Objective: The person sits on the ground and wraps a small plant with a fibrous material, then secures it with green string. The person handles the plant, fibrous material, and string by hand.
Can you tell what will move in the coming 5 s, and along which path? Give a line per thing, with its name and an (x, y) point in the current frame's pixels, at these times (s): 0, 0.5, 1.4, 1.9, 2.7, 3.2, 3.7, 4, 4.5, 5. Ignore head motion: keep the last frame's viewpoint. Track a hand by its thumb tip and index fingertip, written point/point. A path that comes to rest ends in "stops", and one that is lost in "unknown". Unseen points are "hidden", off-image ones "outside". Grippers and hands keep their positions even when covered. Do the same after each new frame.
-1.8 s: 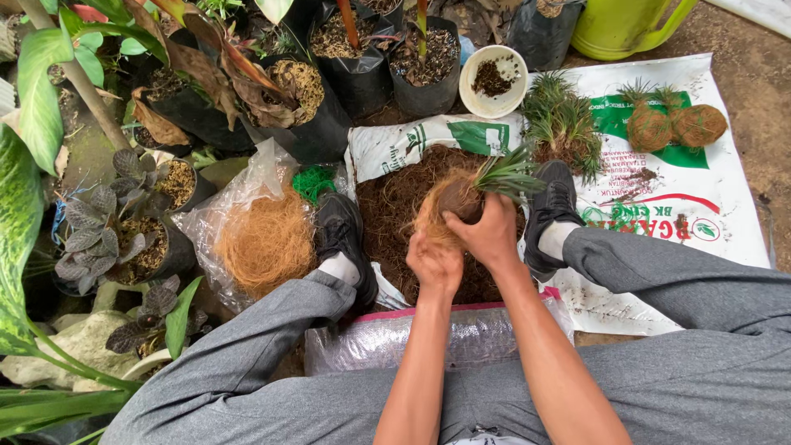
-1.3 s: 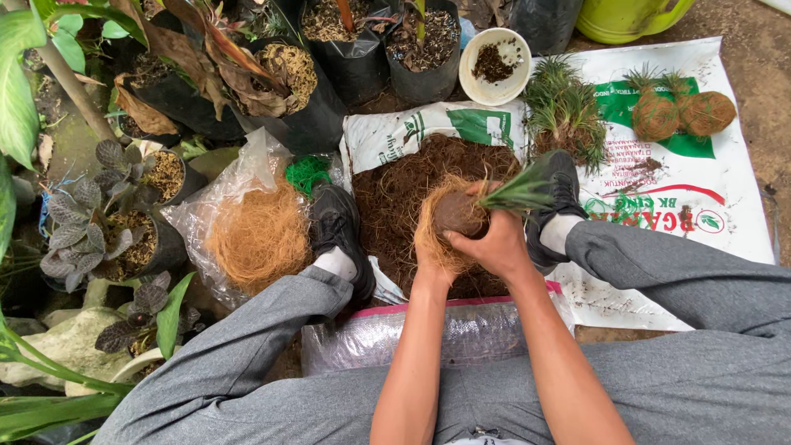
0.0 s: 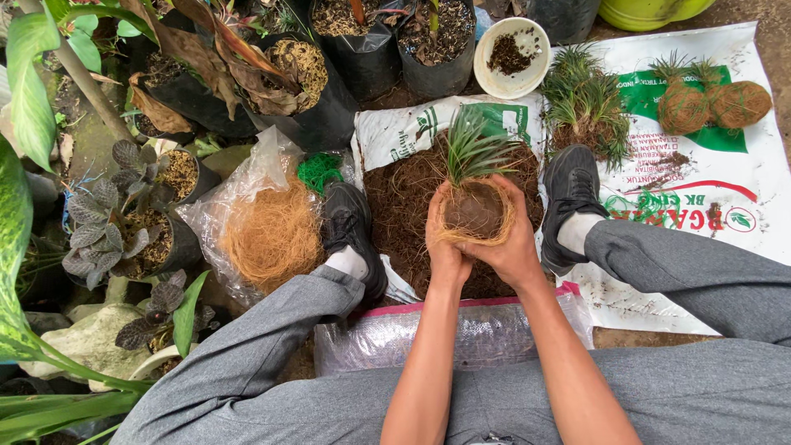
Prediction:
small plant with fiber-wrapped soil ball: (475, 210) (471, 218) (488, 214) (456, 210) (454, 214) (436, 207) (459, 216) (460, 220) (473, 223) (486, 218)
left hand: (444, 204)/(450, 184) (434, 205)/(454, 192) (480, 248)/(463, 181) (461, 219)/(444, 188) (457, 226)/(444, 191) (426, 208)/(425, 192) (446, 201)/(449, 188) (447, 203)/(453, 192) (465, 217)/(469, 190) (433, 211)/(431, 180)
right hand: (455, 246)/(494, 175) (444, 246)/(488, 183) (480, 207)/(497, 186) (472, 247)/(485, 210) (473, 229)/(485, 221) (466, 265)/(490, 201) (445, 261)/(477, 189) (437, 258)/(474, 198) (449, 247)/(472, 198) (475, 222)/(499, 185)

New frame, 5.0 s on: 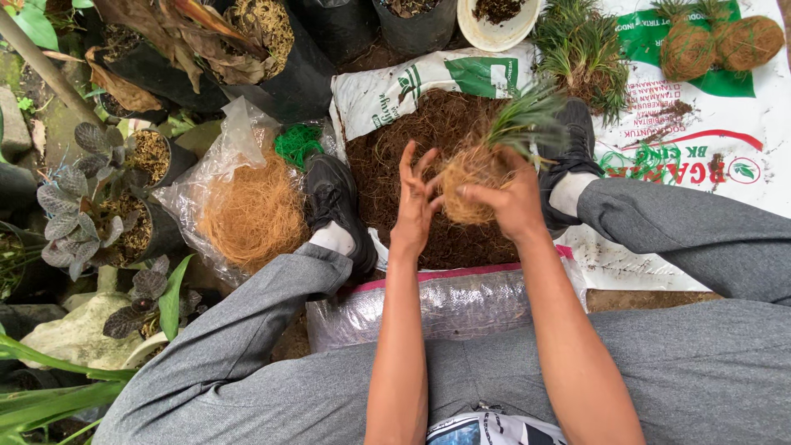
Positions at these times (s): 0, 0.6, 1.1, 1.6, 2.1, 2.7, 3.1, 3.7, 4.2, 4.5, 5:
small plant with fiber-wrapped soil ball: (476, 184) (469, 189) (475, 187) (447, 185) (452, 183) (473, 180) (469, 187) (452, 181) (449, 185) (464, 173) (462, 178)
left hand: (418, 179)/(417, 147) (490, 231)/(466, 164) (486, 233)/(475, 181) (454, 185)/(441, 162) (470, 201)/(454, 165) (492, 229)/(462, 156) (486, 226)/(457, 155) (475, 206)/(447, 168) (470, 215)/(450, 168) (446, 210)/(414, 139) (487, 227)/(455, 157)
right hand: (463, 189)/(488, 148) (459, 220)/(467, 171) (448, 218)/(468, 170) (448, 251)/(458, 192) (441, 234)/(450, 172) (458, 206)/(478, 154) (452, 216)/(460, 168) (465, 209)/(485, 142) (441, 243)/(445, 166) (449, 207)/(475, 149) (454, 215)/(469, 161)

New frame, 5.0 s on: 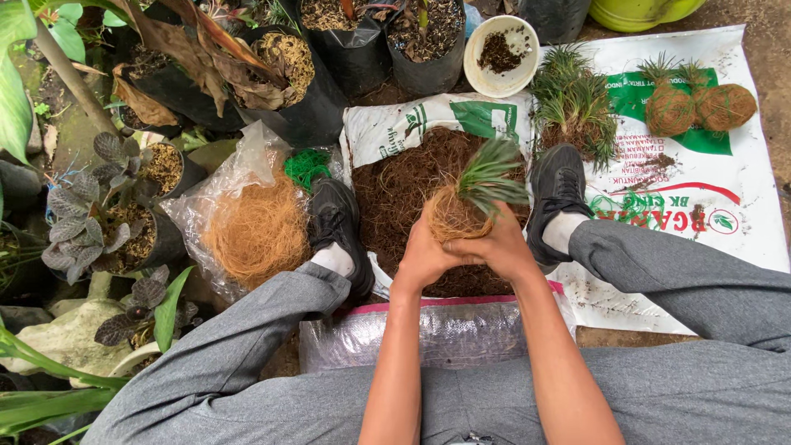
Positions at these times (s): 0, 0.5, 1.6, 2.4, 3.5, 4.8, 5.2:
small plant with fiber-wrapped soil ball: (461, 210) (467, 219) (459, 220) (456, 224) (434, 215) (466, 208) (435, 216)
left hand: (483, 259)/(455, 190) (484, 258)/(460, 195) (471, 236)/(450, 198) (480, 241)/(456, 194) (443, 216)/(418, 191) (482, 256)/(457, 190) (470, 238)/(445, 198)
right hand: (451, 245)/(468, 195) (452, 255)/(460, 213) (436, 253)/(449, 192) (483, 203)/(462, 194) (493, 199)/(465, 175) (445, 234)/(478, 185) (437, 256)/(446, 197)

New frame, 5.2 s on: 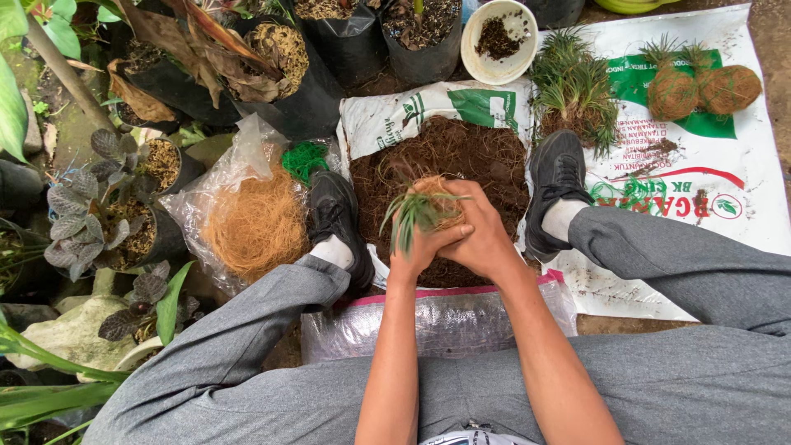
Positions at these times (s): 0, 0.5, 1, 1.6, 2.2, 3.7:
small plant with fiber-wrapped soil ball: (434, 206) (438, 215) (469, 200) (434, 221) (445, 210) (471, 208)
left hand: (469, 228)/(443, 188) (452, 222)/(440, 195) (473, 228)/(447, 181) (444, 203)/(433, 182) (442, 204)/(435, 181) (410, 198)/(434, 170)
right hand: (436, 247)/(445, 187) (480, 185)/(453, 175) (504, 180)/(487, 167) (466, 204)/(441, 193) (466, 195)/(450, 180) (462, 209)/(472, 177)

